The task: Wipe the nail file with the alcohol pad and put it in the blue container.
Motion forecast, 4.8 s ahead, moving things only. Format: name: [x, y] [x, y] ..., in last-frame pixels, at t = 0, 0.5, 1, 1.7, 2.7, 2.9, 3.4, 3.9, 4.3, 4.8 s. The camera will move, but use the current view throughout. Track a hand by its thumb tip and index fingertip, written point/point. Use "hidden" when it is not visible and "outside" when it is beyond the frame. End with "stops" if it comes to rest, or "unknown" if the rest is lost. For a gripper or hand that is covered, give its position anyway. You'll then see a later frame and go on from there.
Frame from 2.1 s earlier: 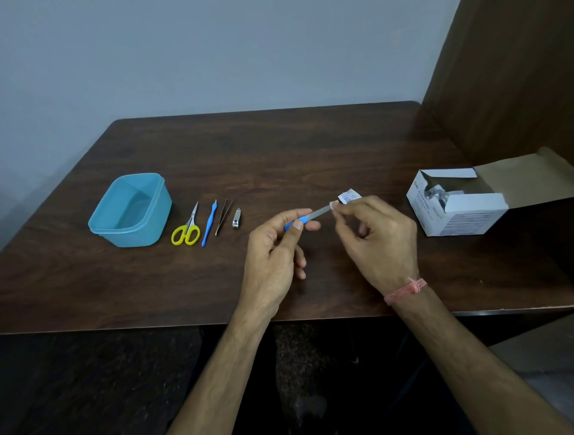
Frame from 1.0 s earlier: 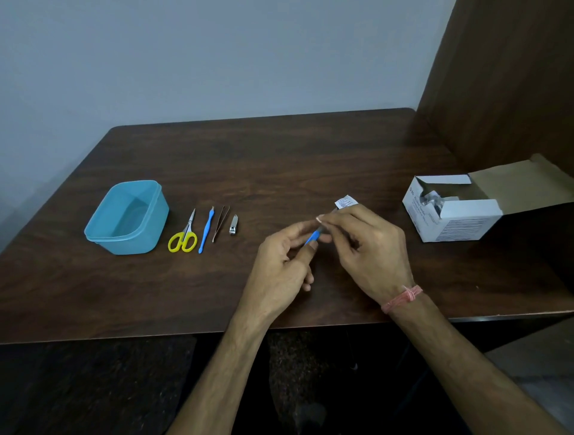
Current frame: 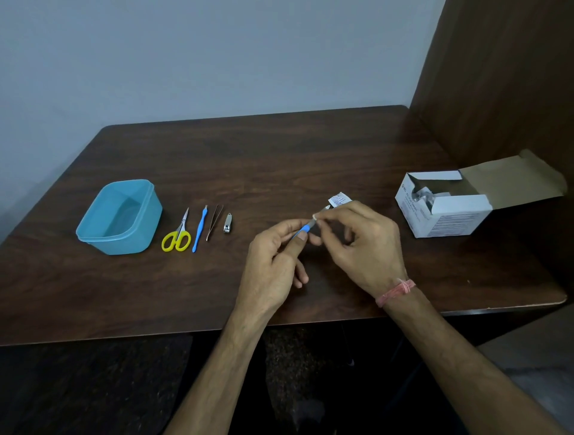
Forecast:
small white alcohol pad: [315, 217] [310, 223] [326, 211] [347, 199] [311, 219] [315, 215] [306, 226] [300, 226] [307, 221] [304, 226]
right hand: [325, 222]/[323, 218] [322, 229]/[319, 227] [334, 216]/[331, 211] [353, 202]/[351, 197] [323, 222]/[319, 217] [326, 219]/[321, 213] [324, 224]/[311, 221] [325, 230]/[305, 223] [329, 223]/[311, 217] [324, 228]/[309, 226]

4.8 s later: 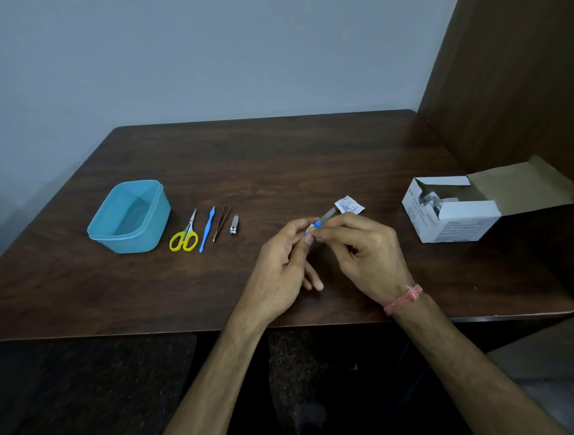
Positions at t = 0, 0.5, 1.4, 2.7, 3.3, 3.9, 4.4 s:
metal nail file with blue handle: [322, 220] [317, 223] [290, 219] [286, 222] [281, 221] [284, 220] [285, 220]
small white alcohol pad: [310, 229] [309, 232] [294, 232] [300, 242] [303, 240] [297, 241] [307, 227]
left hand: [308, 234]/[319, 222] [309, 247]/[316, 218] [290, 218]/[299, 223] [284, 222]/[290, 234] [276, 219]/[283, 232] [281, 219]/[286, 231] [288, 216]/[298, 231]
right hand: [330, 231]/[315, 229] [326, 232]/[314, 224] [322, 238]/[298, 229] [316, 239]/[306, 236] [316, 239]/[311, 237] [313, 239]/[307, 238] [324, 225]/[322, 222]

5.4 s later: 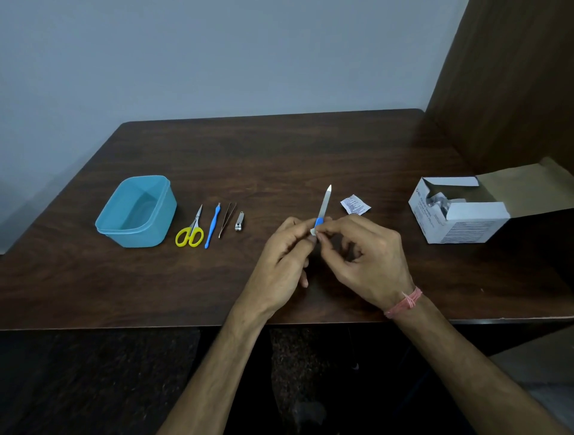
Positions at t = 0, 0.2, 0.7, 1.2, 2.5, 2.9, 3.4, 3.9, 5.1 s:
metal nail file with blue handle: [322, 212] [325, 210] [328, 212] [325, 211] [327, 223] stops
small white alcohol pad: [313, 231] [317, 229] [324, 219] [322, 222] [320, 229] [323, 225] [321, 226] [329, 219] [355, 202]
right hand: [327, 233]/[325, 230] [330, 228]/[328, 225] [336, 224]/[335, 217] [334, 228]/[333, 223] [330, 234]/[329, 228] [332, 226]/[332, 222] [330, 229]/[331, 226] [335, 220]/[339, 220] [359, 202]/[363, 206]

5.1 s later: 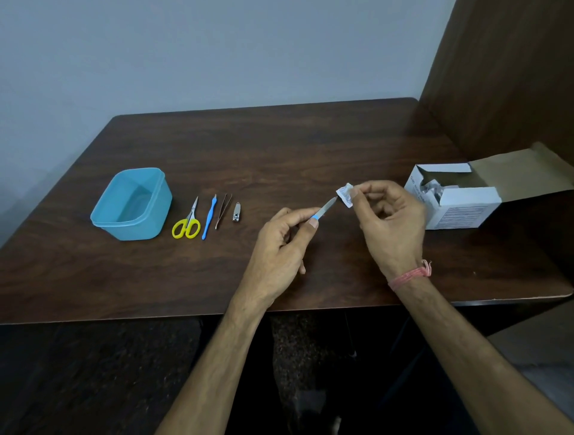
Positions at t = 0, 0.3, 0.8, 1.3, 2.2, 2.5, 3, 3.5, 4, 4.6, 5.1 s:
small white alcohol pad: [350, 190] [335, 199] [333, 201] [317, 211] [316, 209] [319, 210] [315, 213] [321, 210] [330, 203] [326, 206] [325, 207]
right hand: [354, 189]/[357, 193] [339, 199]/[342, 202] [335, 202]/[338, 204] [329, 212]/[325, 205] [330, 216]/[325, 208] [330, 216]/[326, 210] [328, 220]/[324, 216] [331, 216]/[325, 208] [337, 210]/[332, 202] [334, 212]/[330, 205] [335, 214]/[329, 206]

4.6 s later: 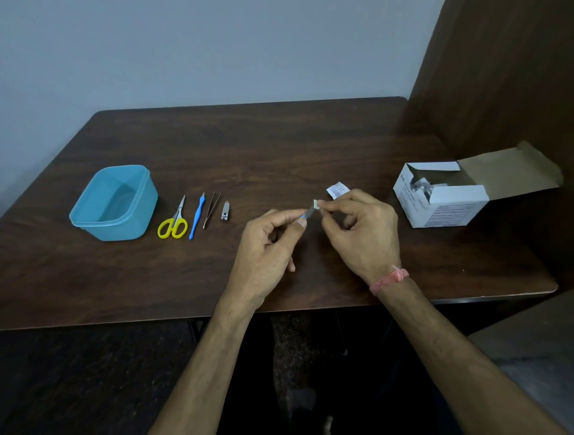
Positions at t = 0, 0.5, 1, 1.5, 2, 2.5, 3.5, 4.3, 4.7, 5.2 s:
metal nail file with blue handle: [308, 213] [308, 214] [306, 212] [307, 216] [307, 212] [306, 210] [305, 203] [299, 199] [299, 195] [311, 197]
small white alcohol pad: [317, 204] [316, 205] [310, 210] [309, 211] [311, 207] [304, 214] [301, 216] [305, 217] [309, 210] [299, 218]
left hand: [297, 221]/[305, 214] [298, 221]/[306, 213] [299, 220]/[308, 210] [301, 226]/[311, 213] [299, 222]/[307, 211] [305, 223]/[314, 203] [297, 218]/[308, 196] [295, 214]/[304, 204] [297, 216]/[295, 211] [300, 225]/[306, 207]
right hand: [325, 210]/[321, 204] [326, 212]/[320, 204] [323, 216]/[318, 210] [323, 216]/[318, 211] [321, 215]/[316, 207] [317, 221]/[311, 212] [318, 220]/[309, 213] [316, 220]/[311, 213] [320, 213]/[317, 206] [317, 221]/[308, 213]

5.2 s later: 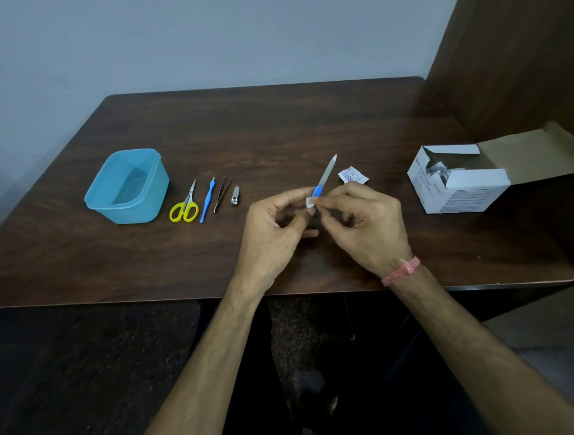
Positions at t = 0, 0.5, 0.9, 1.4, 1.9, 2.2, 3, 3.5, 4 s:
metal nail file with blue handle: [323, 181] [321, 183] [322, 181] [318, 192] [315, 198] [315, 199] [289, 163] [88, 172] [121, 178]
small white alcohol pad: [310, 203] [314, 199] [311, 202] [313, 198] [313, 198] [321, 191] [298, 187] [227, 202] [227, 205]
left hand: [311, 210]/[317, 192] [311, 208]/[314, 193] [310, 207]/[310, 192] [308, 215]/[311, 196] [304, 211]/[316, 194] [304, 208]/[314, 195] [280, 187]/[280, 181] [95, 175]/[72, 181] [122, 183]/[103, 174]
right hand: [328, 206]/[319, 197] [329, 204]/[322, 198] [327, 210]/[321, 205] [331, 205]/[323, 199] [333, 205]/[322, 198] [337, 198]/[331, 192] [309, 196]/[304, 187] [237, 207]/[232, 203] [234, 210]/[232, 207]

